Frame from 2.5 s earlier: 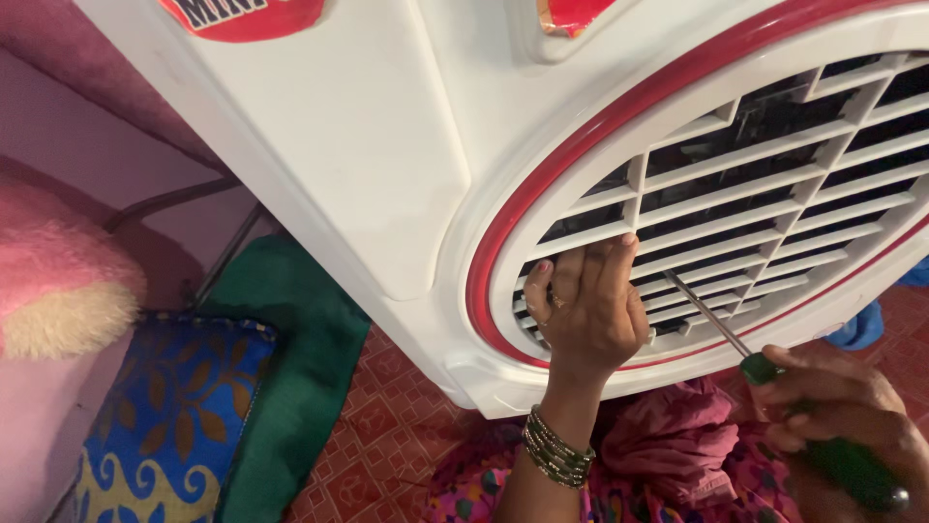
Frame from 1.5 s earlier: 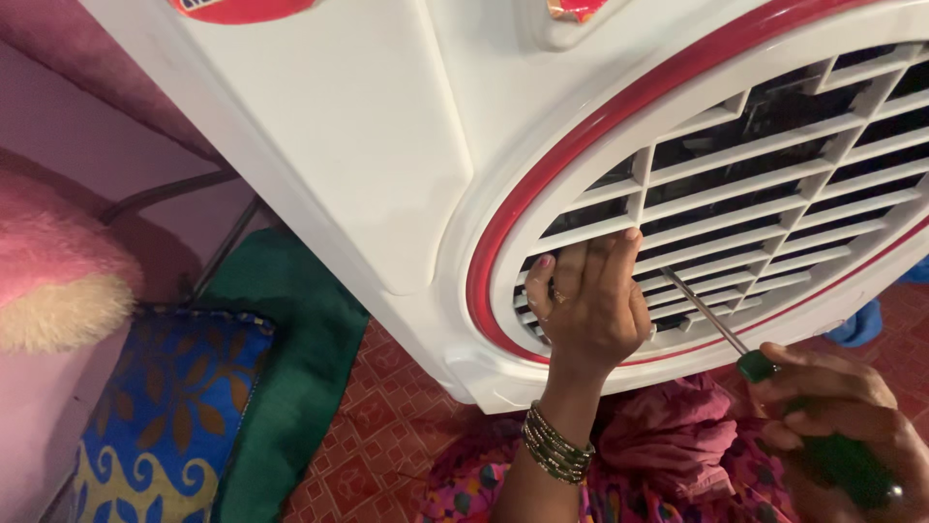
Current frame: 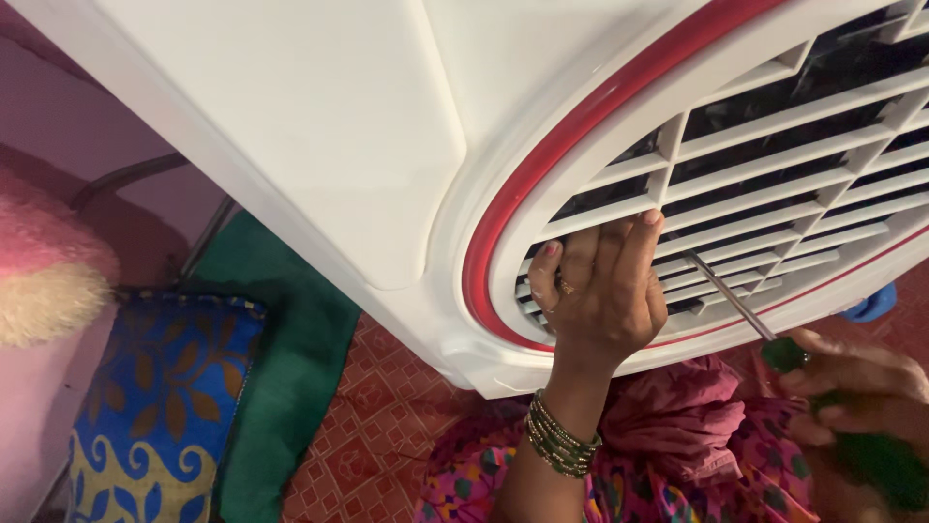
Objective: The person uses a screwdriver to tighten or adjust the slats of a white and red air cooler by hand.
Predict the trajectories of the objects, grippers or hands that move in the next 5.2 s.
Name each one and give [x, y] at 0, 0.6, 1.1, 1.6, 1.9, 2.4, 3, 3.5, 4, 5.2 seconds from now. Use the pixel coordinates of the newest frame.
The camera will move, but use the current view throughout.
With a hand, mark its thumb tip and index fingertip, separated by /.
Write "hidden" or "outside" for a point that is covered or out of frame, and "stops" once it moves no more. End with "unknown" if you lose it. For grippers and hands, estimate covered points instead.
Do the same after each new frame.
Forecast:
green-handled screwdriver: [784, 354] [788, 363] [779, 357] [775, 356] [771, 357] [773, 354] [772, 356] [760, 355] [809, 343] [769, 351]
right hand: [794, 393]/[838, 405] [797, 412]/[835, 403] [792, 418]/[840, 405] [778, 420]/[825, 402] [784, 406]/[833, 407] [793, 401]/[824, 370] [784, 395]/[830, 409] [747, 398]/[797, 409] [782, 393]/[823, 397] [758, 423]/[778, 416]

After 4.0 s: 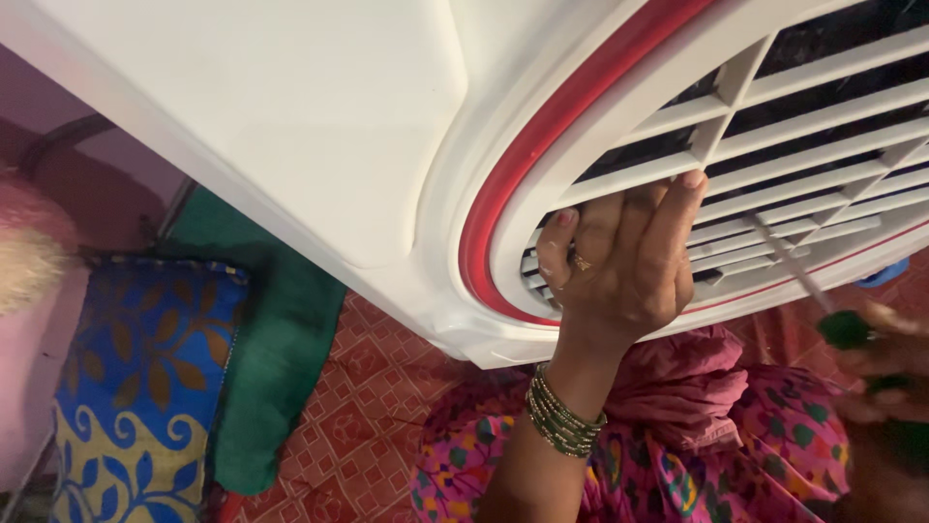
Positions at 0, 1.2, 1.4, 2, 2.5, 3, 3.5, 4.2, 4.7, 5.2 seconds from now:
green-handled screwdriver: [843, 330] [803, 340] [820, 330] [804, 349] [839, 389] [840, 361] [836, 364] [809, 385] [833, 374] [868, 362]
left hand: [667, 215]/[685, 168] [647, 213]/[677, 175] [655, 215]/[669, 179] [652, 215]/[670, 178] [660, 215]/[670, 179] [660, 221]/[671, 181] [660, 223]/[675, 185] stops
right hand: [809, 382]/[858, 388] [788, 417]/[815, 412] [795, 408]/[835, 399] [816, 439]/[822, 414] [819, 457]/[857, 445] [824, 409]/[855, 423] [844, 444]/[855, 422] [828, 464]/[845, 450] [834, 438]/[872, 439] [856, 419]/[894, 413]

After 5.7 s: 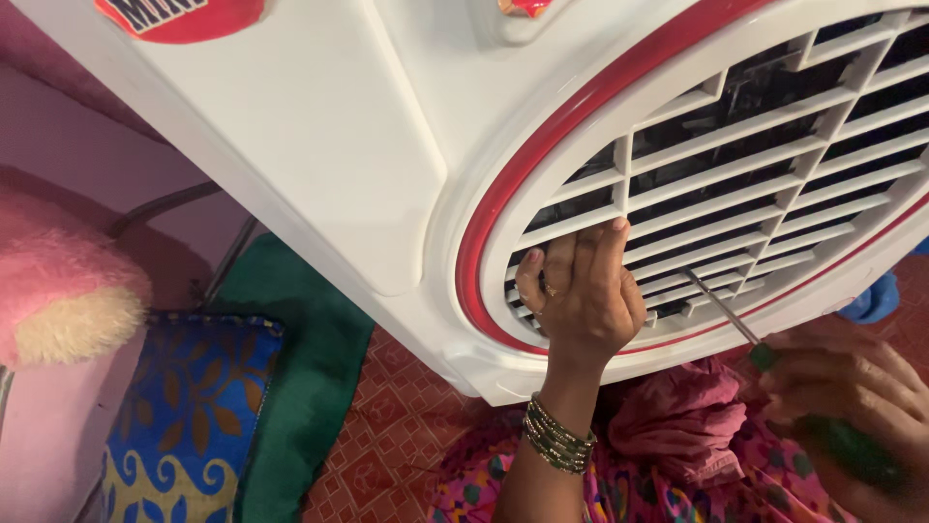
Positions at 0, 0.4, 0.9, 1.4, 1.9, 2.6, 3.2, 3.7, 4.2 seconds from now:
green-handled screwdriver: [765, 356] [752, 372] [726, 371] [749, 364] [756, 363] [763, 360] [744, 365] [744, 365] [759, 366]
right hand: [788, 429]/[779, 399] [757, 435]/[767, 420] [714, 485]/[730, 461] [734, 459]/[746, 449] [753, 458]/[761, 452] [767, 452]/[780, 449] [748, 461]/[760, 465] [712, 455]/[739, 448] [747, 459]/[761, 455]

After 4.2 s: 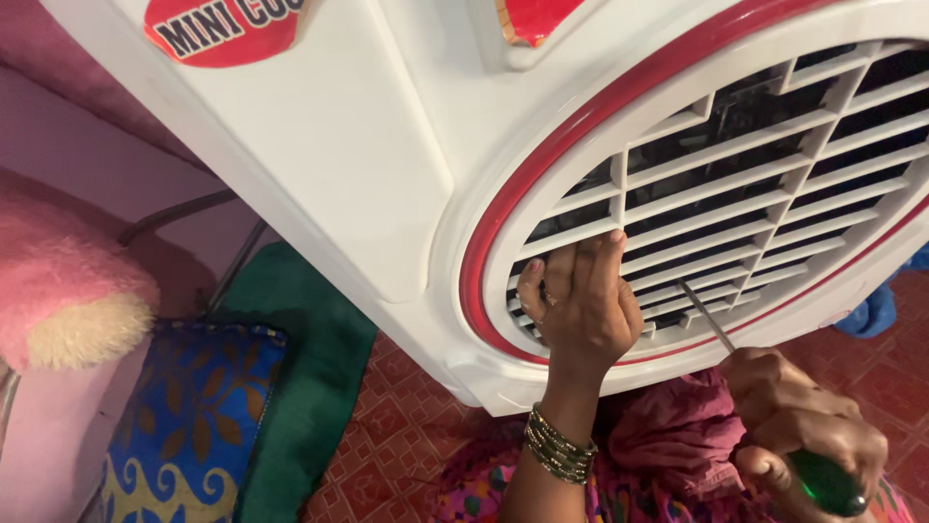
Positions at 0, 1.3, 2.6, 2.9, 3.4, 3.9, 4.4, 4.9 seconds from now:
right hand: [737, 460]/[751, 457] [760, 454]/[763, 460] [740, 468]/[747, 459] [744, 466]/[760, 458] [744, 460]/[753, 455] [763, 450]/[772, 461] [753, 469]/[758, 462] [757, 462]/[762, 459]

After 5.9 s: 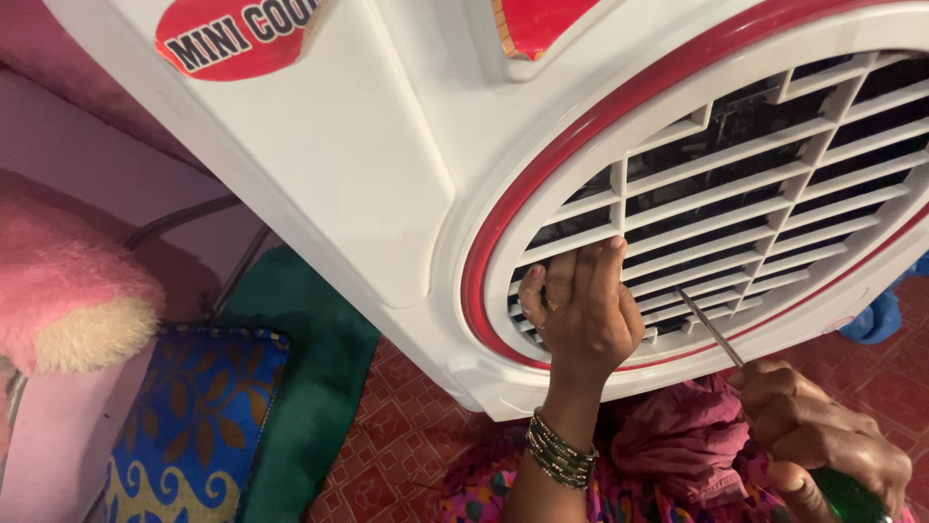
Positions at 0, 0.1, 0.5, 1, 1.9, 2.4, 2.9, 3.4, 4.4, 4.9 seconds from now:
green-handled screwdriver: [756, 382] [756, 382] [698, 414] [741, 417] [829, 352] [811, 371] [812, 375] [824, 369] [800, 376] [830, 363]
right hand: [763, 473]/[771, 470] [764, 475]/[771, 472] [741, 476]/[741, 486] [776, 485]/[780, 493] [870, 432]/[839, 427] [872, 466]/[840, 460] [864, 493]/[829, 470] [882, 469]/[842, 460] [897, 475]/[848, 467] [882, 452]/[854, 443]

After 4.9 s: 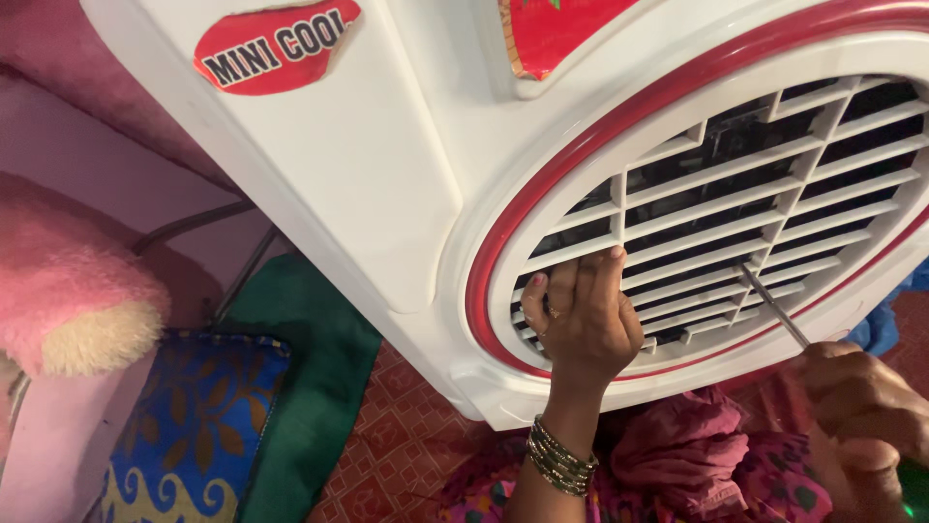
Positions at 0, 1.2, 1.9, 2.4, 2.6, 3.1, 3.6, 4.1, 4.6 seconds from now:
green-handled screwdriver: [823, 365] [820, 363] [824, 362] [842, 358] [838, 359] [826, 364] [832, 362] [812, 370] [778, 379]
right hand: [872, 450]/[847, 443] [867, 446]/[843, 445] [840, 453]/[821, 438] [873, 436]/[863, 446] [850, 460]/[846, 453] [815, 442]/[813, 434] [886, 467]/[843, 450] [862, 465]/[831, 453] [810, 470]/[794, 459]

